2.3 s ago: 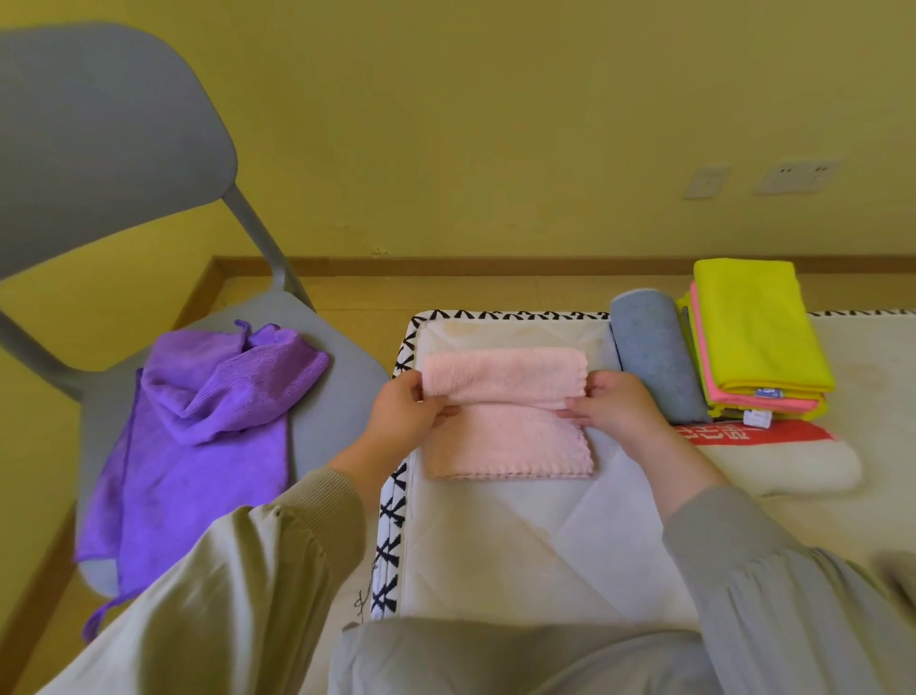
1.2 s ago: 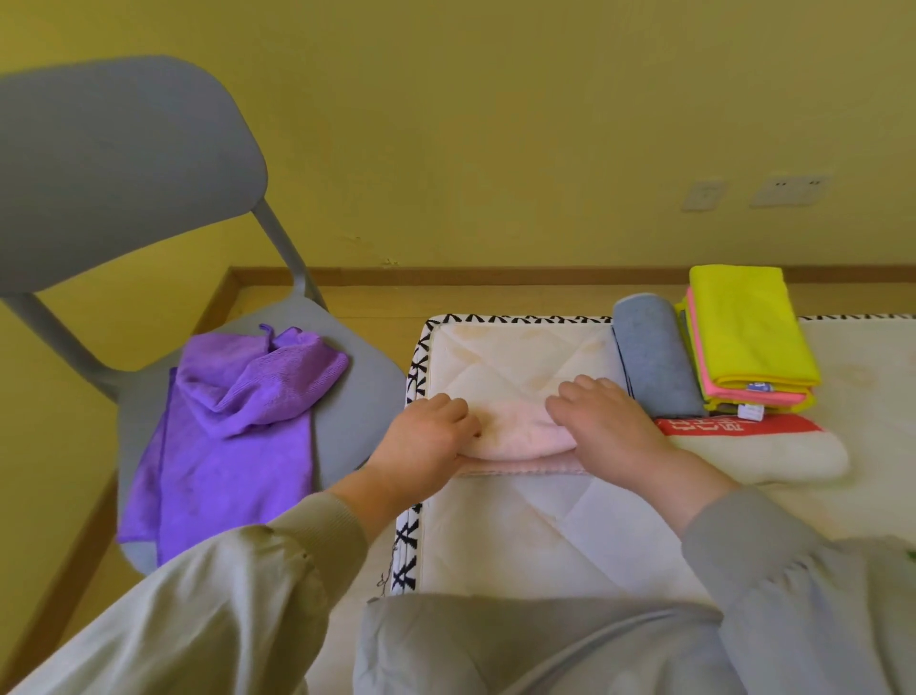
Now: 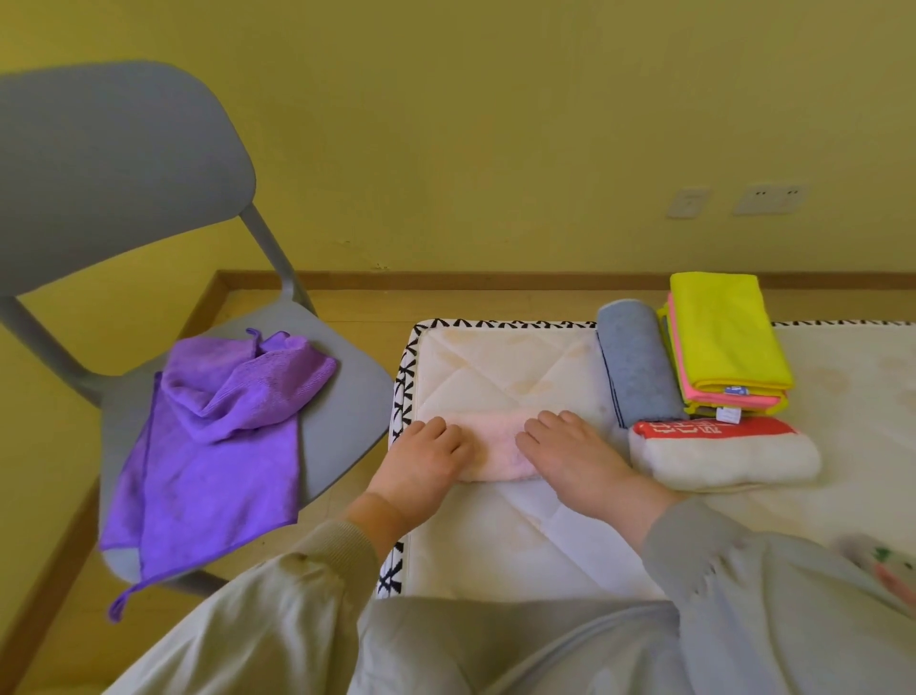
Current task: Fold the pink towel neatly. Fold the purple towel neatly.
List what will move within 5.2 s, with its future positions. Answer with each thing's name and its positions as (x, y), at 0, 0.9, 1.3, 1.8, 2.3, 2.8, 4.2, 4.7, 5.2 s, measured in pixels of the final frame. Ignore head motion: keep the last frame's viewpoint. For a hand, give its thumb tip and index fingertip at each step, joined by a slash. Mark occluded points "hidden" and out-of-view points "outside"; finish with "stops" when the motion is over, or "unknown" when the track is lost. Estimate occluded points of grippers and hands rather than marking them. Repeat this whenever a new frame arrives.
pale pink towel: (499, 444) (504, 437) (497, 451) (565, 413) (739, 323) (783, 295) (802, 284) (746, 315) (746, 315)
left hand: (429, 476)/(450, 468) (473, 441)/(473, 393) (463, 442)/(455, 429) (525, 349)/(515, 332) (670, 317)/(663, 321) (726, 293)/(703, 281) (648, 341)/(652, 320) (395, 405)/(406, 380) (241, 443)/(197, 411)
right hand: (566, 473)/(537, 464) (528, 430)/(527, 393) (528, 453)/(555, 444) (545, 428)/(552, 404) (700, 312)/(688, 318) (781, 289)/(784, 284) (708, 292)/(702, 262) (446, 365)/(438, 342) (268, 424)/(279, 357)

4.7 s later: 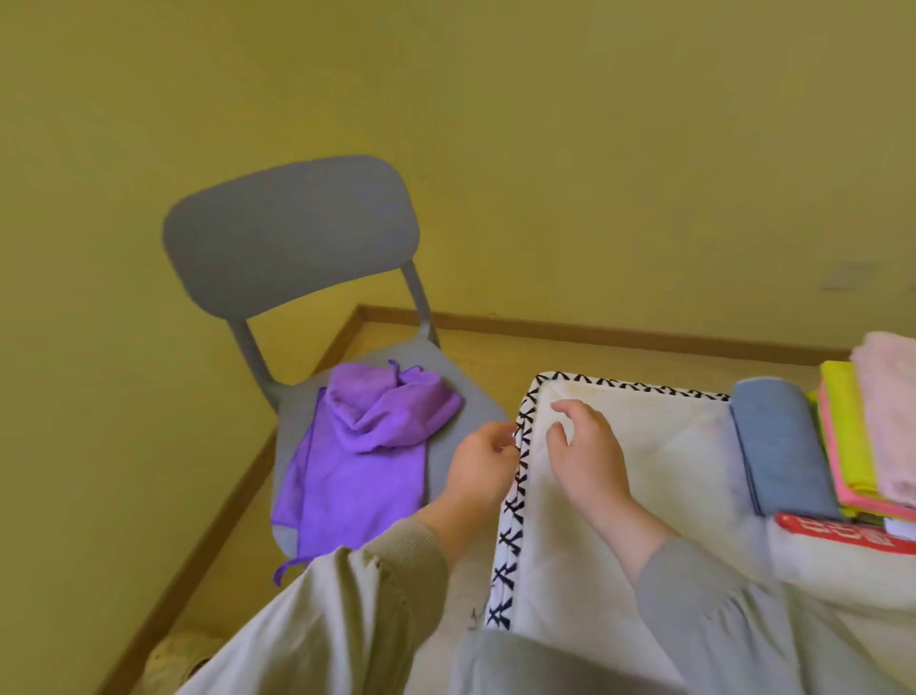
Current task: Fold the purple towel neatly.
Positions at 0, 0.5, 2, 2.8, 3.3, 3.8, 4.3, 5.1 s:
purple towel: (389, 406) (389, 406) (410, 425) (439, 445) (417, 477) (416, 408) (435, 425) (427, 573)
left hand: (506, 451)/(517, 429) (366, 463)/(336, 429) (370, 473)/(354, 447) (379, 391)/(368, 406) (396, 247)/(297, 311) (203, 226)/(200, 257) (128, 299)/(166, 311) (308, 316)/(316, 344)
right hand: (557, 421)/(551, 399) (392, 450)/(407, 393) (447, 435)/(433, 424) (438, 342)/(388, 270) (511, 238)/(508, 261) (674, 211)/(598, 216) (785, 158)/(760, 202) (522, 314)/(471, 229)

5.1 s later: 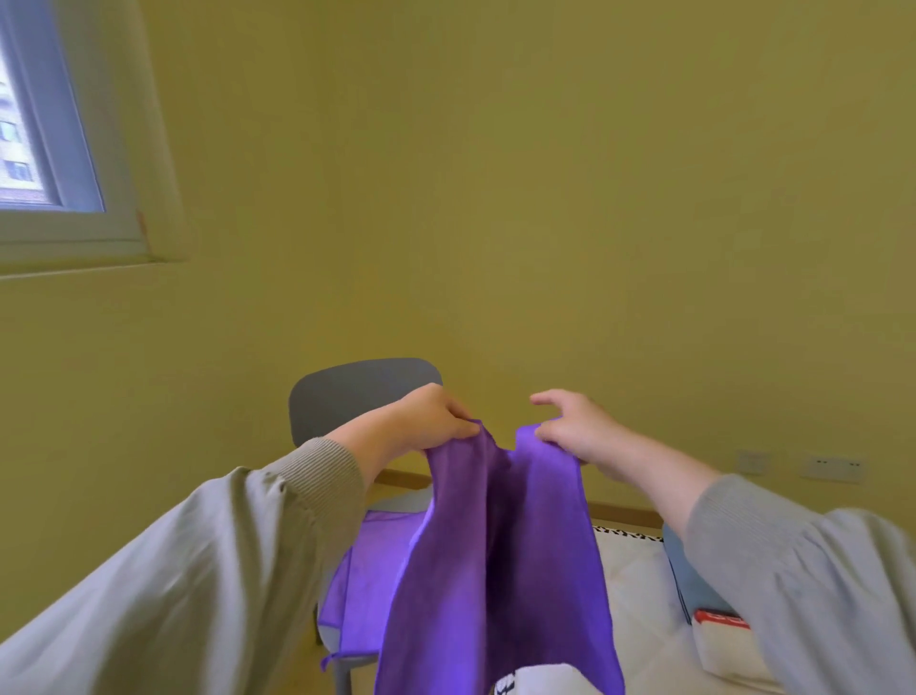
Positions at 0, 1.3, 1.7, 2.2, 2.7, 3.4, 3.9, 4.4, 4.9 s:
purple towel: (498, 559) (498, 586) (493, 533) (493, 545) (510, 528) (557, 534) (563, 584) (561, 552) (559, 594)
left hand: (474, 427)/(473, 437) (500, 403)/(490, 423) (480, 460)/(475, 464) (487, 425)/(461, 439) (395, 445)/(402, 453) (442, 396)/(435, 413) (472, 443)/(465, 458) (491, 467)/(501, 479) (470, 607)/(488, 598)
right hand: (542, 433)/(522, 404) (510, 480)/(499, 454) (529, 402)/(529, 413) (533, 388)/(533, 399) (598, 369)/(618, 386) (685, 389)/(710, 403) (642, 448)/(648, 465) (638, 480)/(628, 490) (647, 642)/(636, 635)

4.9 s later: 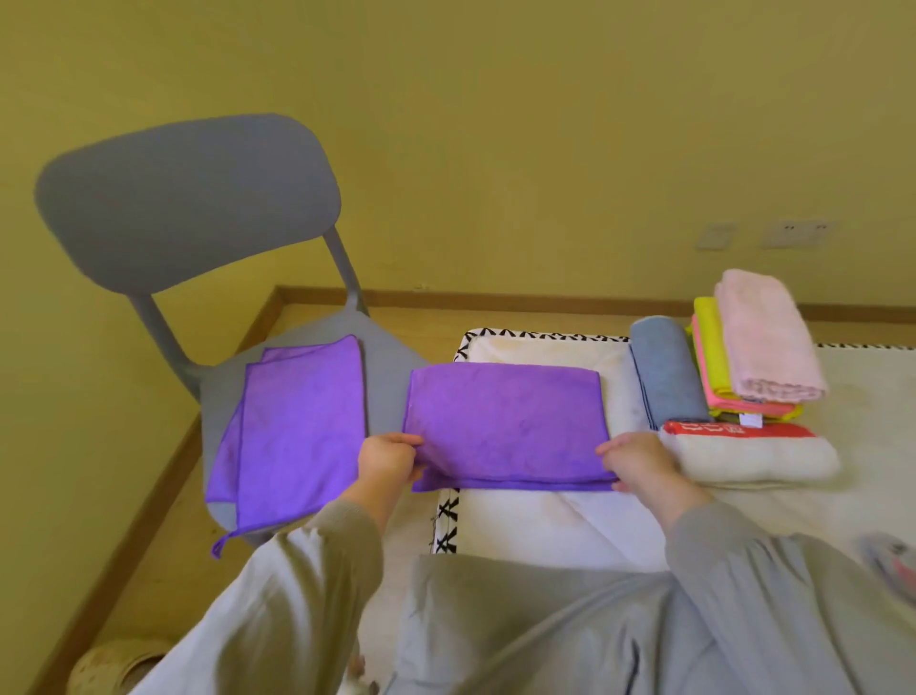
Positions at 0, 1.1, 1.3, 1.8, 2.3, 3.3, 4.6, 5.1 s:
purple towel: (508, 426) (514, 429) (515, 432) (515, 432) (515, 432) (529, 419) (480, 436) (348, 411)
left hand: (400, 458)/(421, 447) (445, 456)/(449, 436) (512, 468)/(511, 433) (510, 412)/(508, 382) (515, 416)/(507, 382) (508, 395)/(492, 357) (363, 55)/(368, 124) outside/(241, 59)
right hand: (608, 462)/(596, 455) (605, 457)/(614, 443) (553, 471)/(555, 435) (528, 412)/(535, 384) (581, 404)/(601, 383) (562, 365)/(558, 371) (548, 184)/(551, 209) (462, 211)/(454, 212)

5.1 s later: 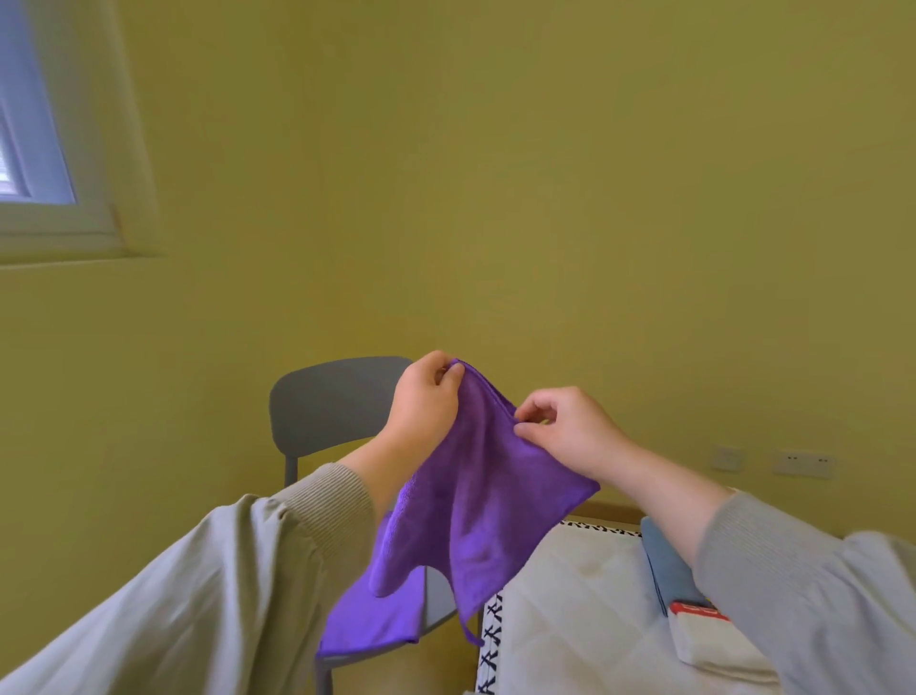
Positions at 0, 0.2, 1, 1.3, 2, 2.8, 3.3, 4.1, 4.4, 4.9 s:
purple towel: (479, 487) (464, 488) (448, 507) (448, 507) (471, 501) (428, 503) (470, 515) (453, 523) (456, 555) (469, 530)
left hand: (452, 362)/(455, 382) (435, 367)/(445, 382) (378, 391)/(407, 389) (379, 383)/(407, 388) (461, 435)/(434, 441) (406, 403)/(390, 427) (391, 412)/(421, 408) (393, 430)/(429, 434) (389, 443)/(411, 448) (379, 444)/(397, 445)
right hand: (516, 429)/(514, 430) (505, 432)/(507, 442) (482, 406)/(478, 413) (480, 395)/(475, 391) (456, 396)/(456, 401) (510, 400)/(504, 411) (517, 395)/(523, 386) (528, 439)/(513, 438) (517, 441)/(520, 445) (528, 434)/(530, 436)

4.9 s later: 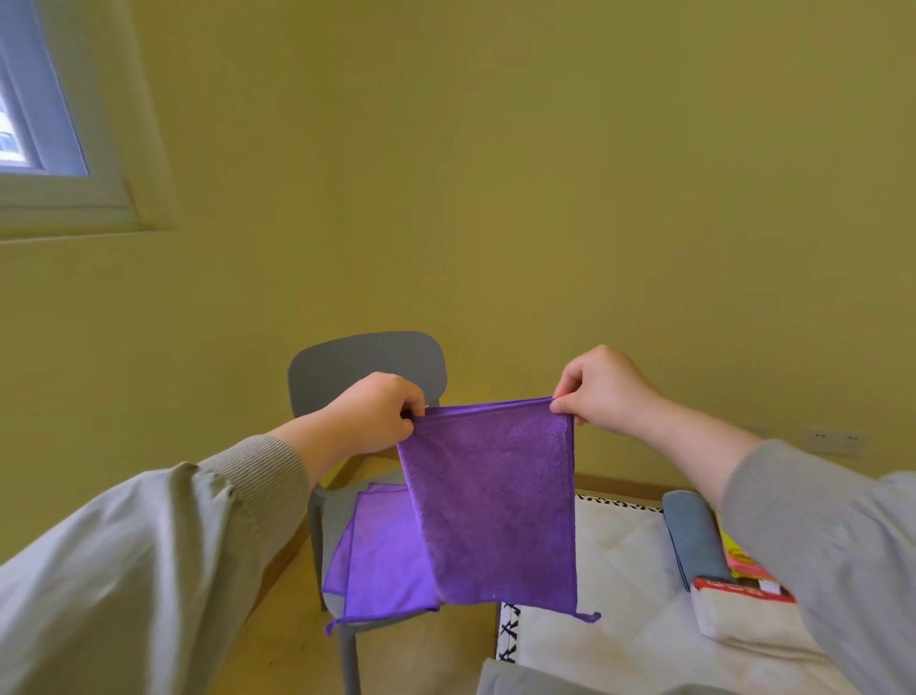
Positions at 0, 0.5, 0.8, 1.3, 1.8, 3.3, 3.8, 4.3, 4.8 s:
purple towel: (495, 504) (507, 500) (512, 502) (503, 468) (512, 498) (557, 536) (559, 555) (561, 564) (559, 566)
left hand: (402, 418)/(420, 419) (432, 412)/(423, 407) (444, 409)/(449, 379) (436, 362)/(431, 368) (442, 380)/(444, 398) (509, 473)/(514, 474) (511, 559)/(523, 552) (508, 590)/(511, 579) (507, 593)/(494, 563)
right hand: (556, 408)/(558, 410) (581, 391)/(582, 394) (597, 396)/(591, 397) (596, 395)/(583, 393) (597, 396)/(584, 396) (599, 480)/(593, 489) (622, 579)/(609, 565) (623, 603)/(622, 595) (612, 606)/(626, 616)

